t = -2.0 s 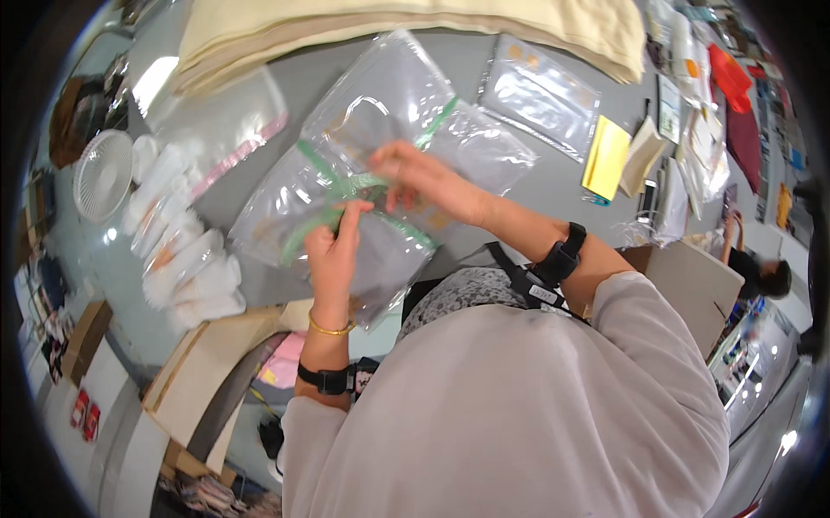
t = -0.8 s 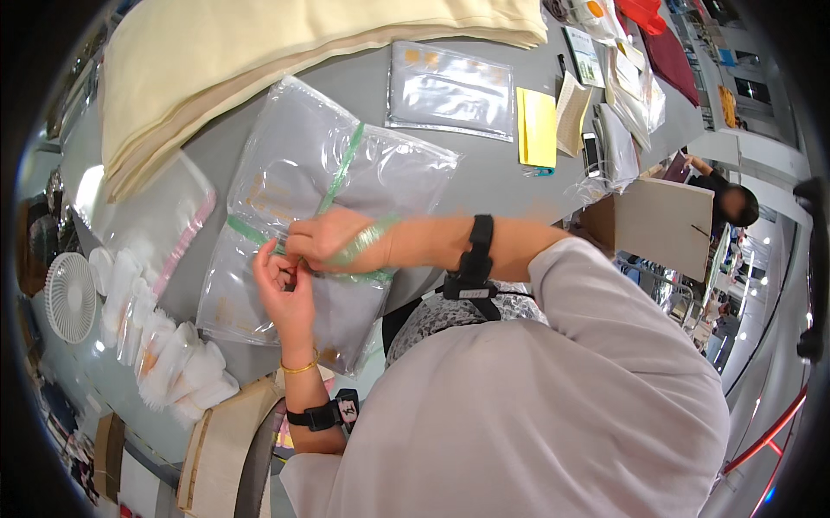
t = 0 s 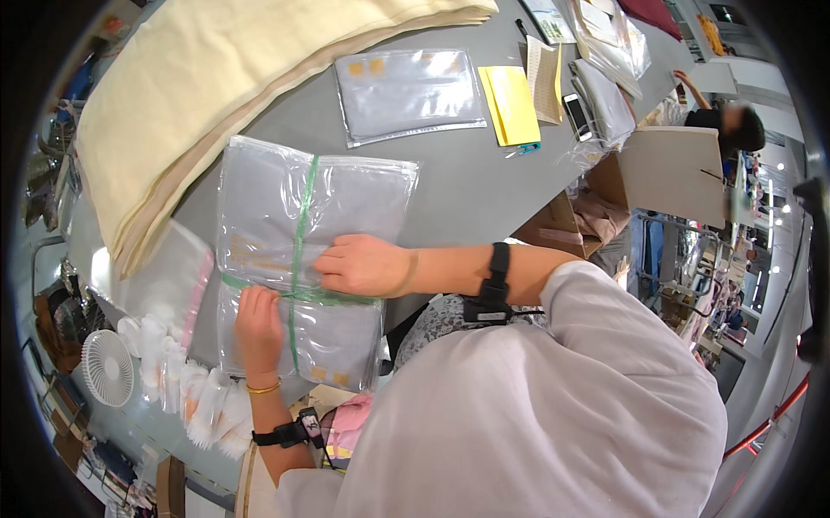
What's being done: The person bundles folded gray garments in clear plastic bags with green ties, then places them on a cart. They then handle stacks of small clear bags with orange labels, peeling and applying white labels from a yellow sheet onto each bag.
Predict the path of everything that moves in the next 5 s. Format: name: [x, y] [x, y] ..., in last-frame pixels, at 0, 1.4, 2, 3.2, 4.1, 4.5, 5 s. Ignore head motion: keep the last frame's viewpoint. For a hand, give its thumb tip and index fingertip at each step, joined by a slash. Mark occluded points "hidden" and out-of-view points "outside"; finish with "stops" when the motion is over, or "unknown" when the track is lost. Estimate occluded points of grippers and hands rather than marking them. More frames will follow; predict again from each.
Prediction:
bundle of clear bags with green tie: [311, 263] [290, 252] stops
clear zip bag with gold print: [410, 95] [431, 100] [417, 120] [445, 92] [444, 89] [435, 92] [432, 91]
folded yellow-backed label sheet: [510, 105] [510, 105] [510, 105] [461, 140] [460, 130] [488, 135] [443, 120]
left hand: [273, 302]/[272, 298] [416, 185]/[415, 185] [424, 207]/[427, 218] [450, 136]/[448, 139] [446, 120]/[442, 124] [430, 123]/[427, 130] [437, 129]/[433, 131]
right hand: [339, 289]/[329, 282] [423, 179]/[435, 191] [454, 72]/[465, 79] [479, 123]/[470, 128] [485, 115]/[479, 123] [522, 146]/[511, 131] [481, 122]/[467, 111]

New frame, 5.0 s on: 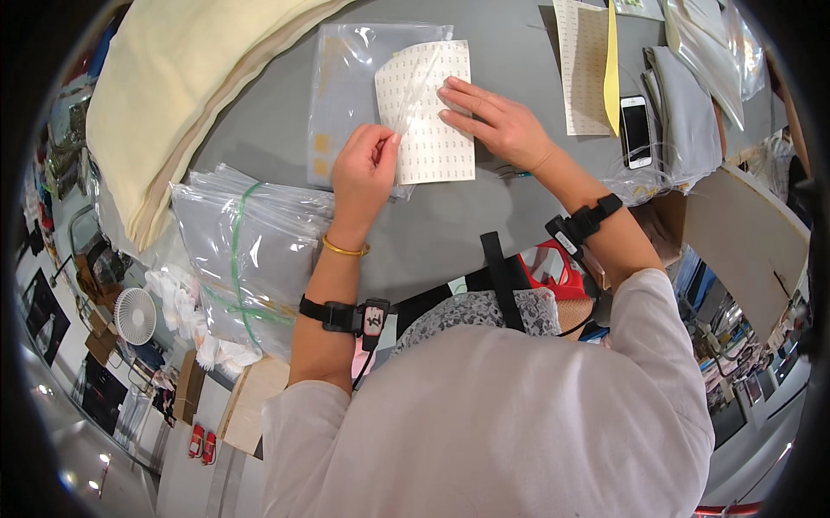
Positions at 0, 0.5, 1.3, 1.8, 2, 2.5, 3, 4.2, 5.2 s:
bundle of clear bags with green tie: [250, 259] [250, 259] [250, 259] [250, 259] [250, 259] [250, 259] [242, 306] [379, 356] [467, 430]
clear zip bag with gold print: [370, 101] [379, 105] [388, 103] [384, 99] [387, 102] [411, 76] [260, 292] [354, 358] [460, 440]
folded yellow-backed label sheet: [427, 111] [383, 96] [362, 104] [362, 104] [362, 104] [418, 83] [286, 257] [349, 330] [453, 430]
left hand: [395, 139]/[391, 142] [404, 129]/[403, 132] [416, 43]/[417, 32] [443, 23]/[438, 19] [422, 30]/[407, 10] [336, 139]/[302, 116] [263, 342]/[264, 329] [392, 407]/[406, 377] [481, 423]/[481, 410]
right hand: [470, 125]/[446, 112] [438, 103]/[408, 86] [480, 49]/[483, 45] [443, 144]/[456, 142] [459, 183]/[465, 174] [442, 73]/[442, 59] [235, 263]/[228, 232] [279, 334]/[297, 318] [459, 457]/[461, 448]

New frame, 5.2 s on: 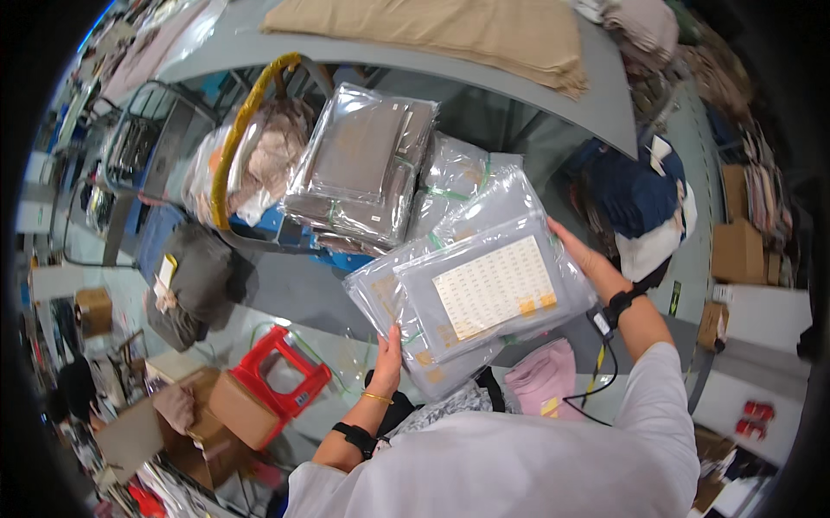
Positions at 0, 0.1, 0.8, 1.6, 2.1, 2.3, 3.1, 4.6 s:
bundle of clear bags with green tie: [460, 282] [462, 263] [457, 228] [464, 240] hidden hidden hidden hidden
clear zip bag with gold print: [486, 287] [493, 261] [485, 197] [475, 180] hidden hidden hidden hidden
folded yellow-backed label sheet: [494, 287] [501, 264] [498, 193] [482, 164] hidden hidden hidden hidden
left hand: [392, 327]/[390, 321] [409, 327]/[409, 320] [445, 272]/[435, 280] [407, 410]/[410, 408] [494, 466]/[498, 459] [500, 431]/[502, 422] outside outside
right hand: [547, 219]/[522, 234] [534, 180]/[516, 201] [488, 130]/[490, 136] [462, 183]/[454, 163] [358, 385]/[355, 378] [296, 354]/[298, 346] [336, 502]/[331, 495] outside

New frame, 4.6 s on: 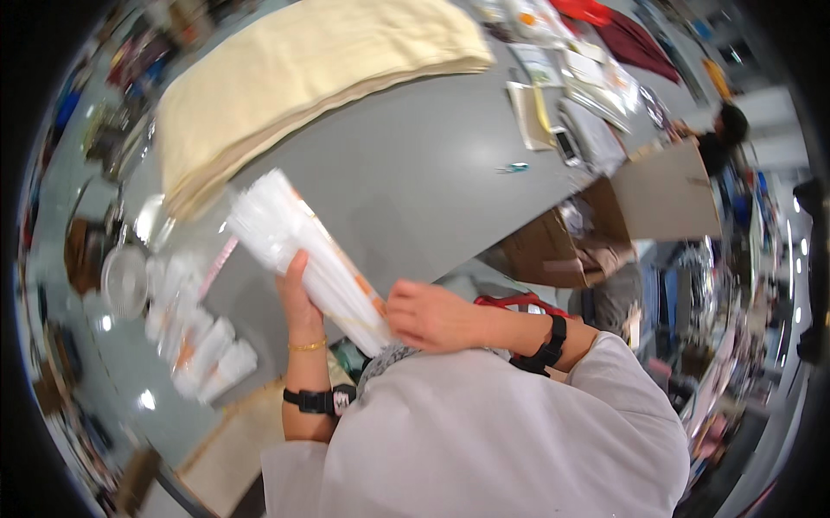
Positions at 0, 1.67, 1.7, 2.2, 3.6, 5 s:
bunch of small clear bags with orange print: [315, 263] [373, 279] [370, 277] [380, 236] [349, 185] [332, 169]
left hand: [296, 253]/[296, 234] [358, 263]/[354, 261] [355, 261]/[352, 260] [313, 232]/[340, 230] [341, 220]/[349, 221] [236, 389]/[223, 369]
right hand: [401, 330]/[397, 321] [396, 298]/[383, 275] [392, 295]/[380, 272] [394, 241]/[384, 221] [358, 167]/[346, 161] [257, 376]/[245, 373]

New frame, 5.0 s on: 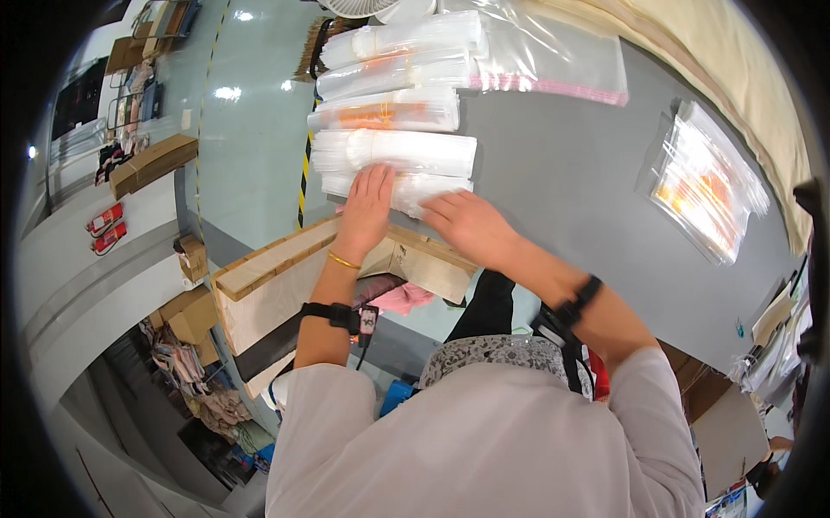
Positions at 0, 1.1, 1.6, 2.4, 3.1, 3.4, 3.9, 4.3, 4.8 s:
bunch of small clear bags with orange print: [399, 193] [598, 338] [681, 346] [691, 292] [681, 303] [674, 293] [672, 289] [694, 196] [704, 186]
left hand: [380, 203]/[389, 172] [576, 359]/[602, 279] [675, 358]/[687, 301] [682, 279]/[701, 227] [664, 267]/[660, 242] [678, 277]/[679, 249] [625, 302]/[628, 286] [674, 236]/[676, 239] [655, 232]/[684, 203]
right hand: [441, 232]/[428, 216] [669, 319]/[662, 318] [709, 390]/[723, 389] [702, 313]/[684, 275] [700, 333]/[702, 301] [698, 316]/[695, 291] [693, 316]/[694, 280] [722, 187]/[714, 150] [709, 207]/[725, 197]

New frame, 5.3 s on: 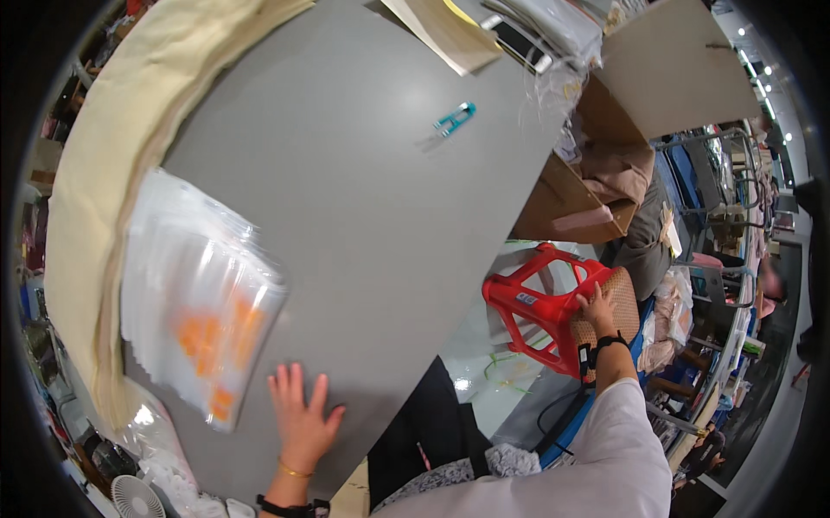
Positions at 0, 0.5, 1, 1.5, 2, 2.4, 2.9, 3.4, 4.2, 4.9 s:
large white label sheet with yellow backing: [447, 28] [447, 28] [447, 28] [447, 28] [447, 28] [447, 28] [447, 28] [447, 28] [308, 236] [300, 254]
red plastic stool with woven seat: [564, 311] [540, 343] [499, 354] [477, 284] [477, 284] [477, 284] [477, 284] [477, 284] hidden hidden
clump of thin clear plastic strips: [555, 101] [555, 101] [555, 101] [555, 101] [555, 101] [555, 101] [596, 104] [595, 129] hidden hidden
left hand: [338, 405]/[320, 374] [336, 386]/[321, 358] [342, 386]/[326, 356] [342, 400]/[326, 371] [320, 395]/[305, 370] [318, 406]/[302, 382] [319, 405]/[302, 382] [320, 402]/[303, 377] [314, 353]/[270, 324] [297, 339]/[277, 306]
right hand: [580, 299]/[597, 285] [519, 338]/[539, 317] [513, 359]/[559, 329] [500, 350]/[504, 353] [487, 62]/[508, 33] [481, 63]/[493, 30] [540, 108]/[553, 89] [569, 102]/[575, 96] [444, 210]/[425, 200] [403, 222]/[368, 225]

